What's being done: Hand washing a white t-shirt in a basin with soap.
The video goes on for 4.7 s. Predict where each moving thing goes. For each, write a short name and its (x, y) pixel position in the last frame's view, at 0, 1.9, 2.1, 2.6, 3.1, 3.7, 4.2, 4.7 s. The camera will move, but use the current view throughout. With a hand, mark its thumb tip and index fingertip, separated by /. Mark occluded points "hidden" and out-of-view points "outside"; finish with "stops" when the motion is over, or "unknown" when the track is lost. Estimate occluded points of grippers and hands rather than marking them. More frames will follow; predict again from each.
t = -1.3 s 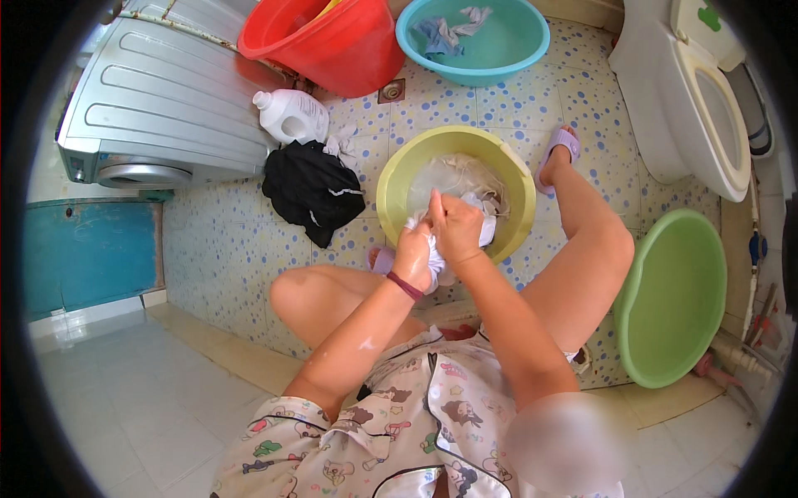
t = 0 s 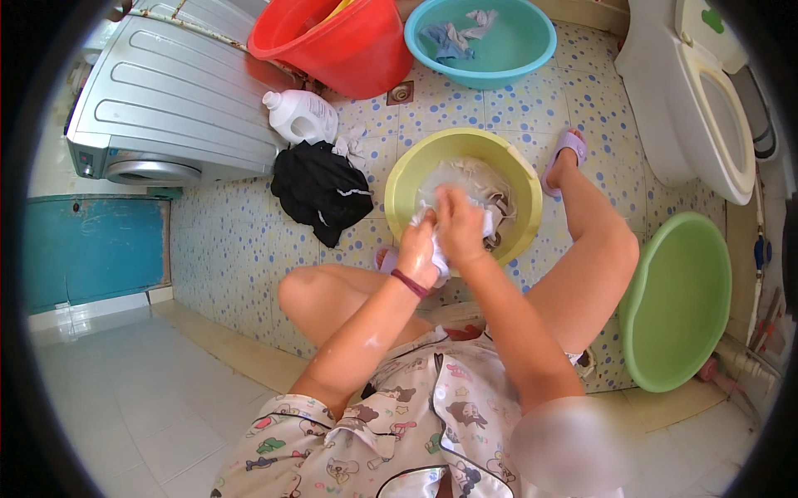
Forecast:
white t-shirt: (449, 237) (457, 220) (438, 222) (437, 240) (454, 223) (469, 224) (448, 221) (453, 209)
left hand: (422, 210)/(438, 208) (427, 215)/(443, 214) (432, 214)/(448, 211) (436, 209)/(446, 208) (422, 208)/(434, 210) (431, 202)/(450, 200) (410, 216)/(420, 218) (434, 202)/(445, 202)
right hand: (436, 200)/(437, 196) (445, 183)/(443, 180) (435, 200)/(432, 195) (443, 191)/(444, 184) (403, 226)/(413, 208) (426, 203)/(426, 191) (412, 214)/(414, 206) (426, 195)/(425, 190)

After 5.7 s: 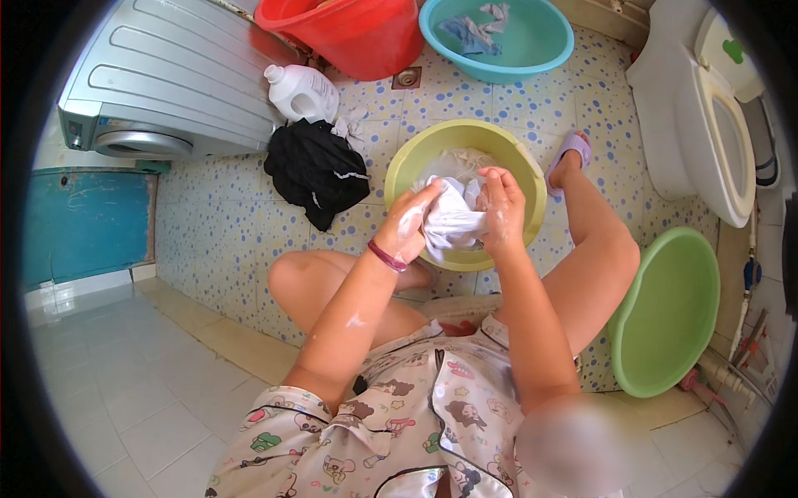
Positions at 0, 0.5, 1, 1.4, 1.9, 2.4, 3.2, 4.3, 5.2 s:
white t-shirt: (451, 215) (439, 212) (438, 215) (440, 217) (442, 212) (468, 197) (446, 207) (449, 212) (440, 210)
left hand: (437, 185)/(449, 184) (440, 187)/(446, 181) (437, 189)/(444, 183) (436, 190)/(443, 181) (423, 176)/(434, 174) (426, 170)/(451, 186) (433, 179)/(447, 179) (424, 184)/(438, 183) (407, 186)/(424, 186)
right hand: (493, 172)/(481, 175) (460, 215)/(466, 221) (463, 220)/(460, 224) (466, 221)/(458, 223) (471, 211)/(474, 219) (438, 181)/(441, 199) (469, 207)/(474, 225) (476, 236)/(477, 230) (482, 176)/(478, 183)

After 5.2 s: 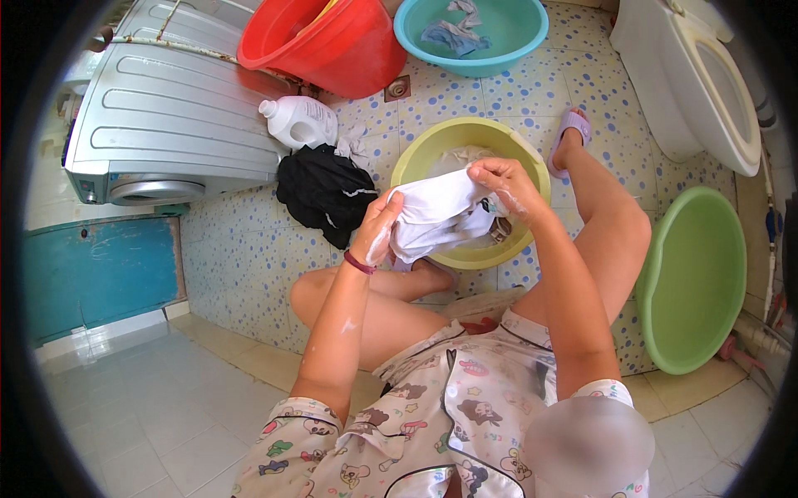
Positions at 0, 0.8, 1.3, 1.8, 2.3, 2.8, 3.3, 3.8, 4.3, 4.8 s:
white t-shirt: (436, 212) (426, 217) (433, 217) (432, 220) (418, 215) (396, 198) (389, 204) (396, 207) (424, 216) (465, 211)
left hand: (399, 194)/(418, 191) (393, 187)/(420, 183) (420, 212)/(423, 188) (408, 202)/(421, 196) (378, 185)/(411, 182) (327, 179)/(355, 163) (329, 186)/(348, 170) (383, 214)/(365, 170) (393, 193)/(415, 189) (418, 187)/(435, 191)
right hand: (471, 171)/(470, 178) (460, 197)/(461, 188) (464, 185)/(464, 185) (464, 186)/(466, 191) (469, 205)/(469, 203) (478, 198)/(479, 196) (486, 196)/(485, 194) (460, 234)/(459, 229) (427, 218)/(435, 222) (408, 217)/(419, 221)

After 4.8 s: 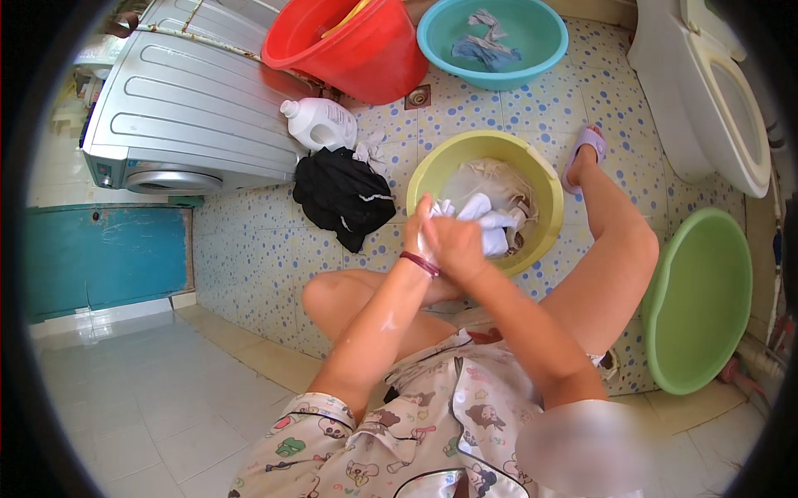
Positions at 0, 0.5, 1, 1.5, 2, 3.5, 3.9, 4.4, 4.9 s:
white t-shirt: (478, 223) (473, 229) (466, 226) (454, 222) (458, 221) (478, 217) (458, 213) (447, 212) (470, 214)
left hand: (434, 197)/(450, 202) (411, 216)/(425, 223) (438, 199)/(451, 201) (440, 194)/(448, 188) (449, 199)/(462, 199) (441, 187)/(459, 195) (433, 190)/(458, 192) (428, 188)/(456, 199) (437, 191)/(457, 205)
right hand: (423, 226)/(433, 230) (409, 237)/(420, 248) (452, 195)/(457, 213) (478, 208)/(477, 212) (477, 210)/(476, 212) (437, 199)/(441, 190) (446, 190)/(452, 180) (442, 189)/(445, 181) (437, 193)/(444, 188)

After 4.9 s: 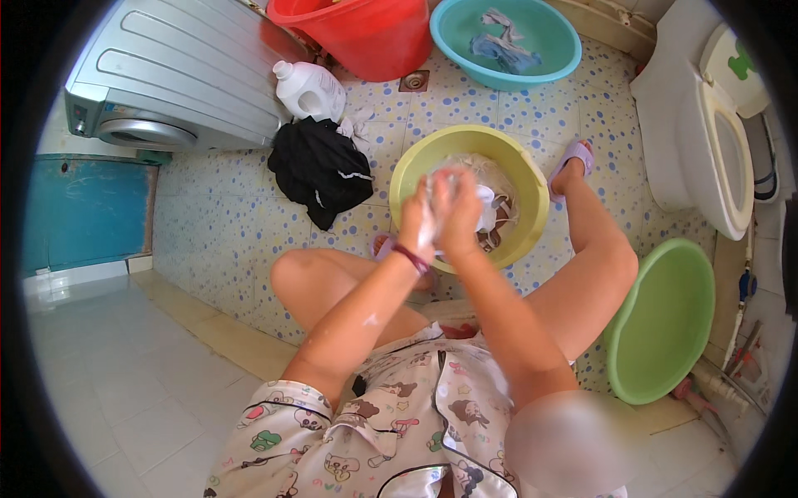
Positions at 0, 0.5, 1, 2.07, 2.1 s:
white t-shirt: (466, 208) (472, 204) (445, 218) (479, 216) (467, 224)
right hand: (437, 182)/(445, 177) (431, 192)/(437, 182) (454, 167)/(454, 162) (437, 188)/(439, 177) (438, 189)/(440, 178)

